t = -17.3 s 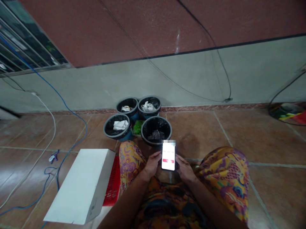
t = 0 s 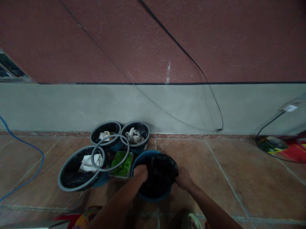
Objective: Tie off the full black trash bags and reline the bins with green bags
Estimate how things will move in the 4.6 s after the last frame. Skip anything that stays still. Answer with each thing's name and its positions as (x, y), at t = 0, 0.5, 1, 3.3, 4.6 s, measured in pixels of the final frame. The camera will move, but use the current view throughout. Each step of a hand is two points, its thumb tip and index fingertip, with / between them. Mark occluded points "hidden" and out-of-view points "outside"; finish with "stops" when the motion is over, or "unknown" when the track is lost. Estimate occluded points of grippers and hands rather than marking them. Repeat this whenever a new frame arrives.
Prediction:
black trash bag with red drawstring: (159, 174) (163, 174) (157, 172) (151, 173) (152, 179)
left hand: (147, 171)/(146, 173) (154, 170)/(155, 171) (142, 153)/(142, 157) (128, 148)/(129, 155) (149, 160)/(153, 154)

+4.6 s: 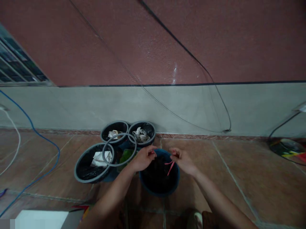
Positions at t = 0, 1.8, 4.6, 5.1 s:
left hand: (157, 155)/(160, 150) (153, 146)/(153, 153) (161, 161)/(163, 161) (158, 158)/(160, 160)
right hand: (168, 155)/(165, 150) (169, 153)/(168, 156) (165, 163)/(161, 158) (157, 160)/(156, 159)

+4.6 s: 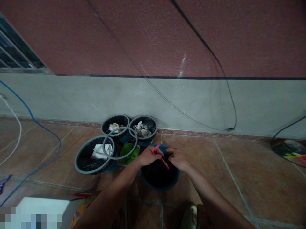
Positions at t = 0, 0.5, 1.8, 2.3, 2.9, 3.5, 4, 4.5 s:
right hand: (166, 159)/(162, 154) (159, 157)/(158, 155) (182, 153)/(179, 154) (168, 157)/(165, 158) (166, 163)/(159, 155) (163, 161)/(162, 163) (161, 158)/(158, 159) (164, 157)/(161, 160)

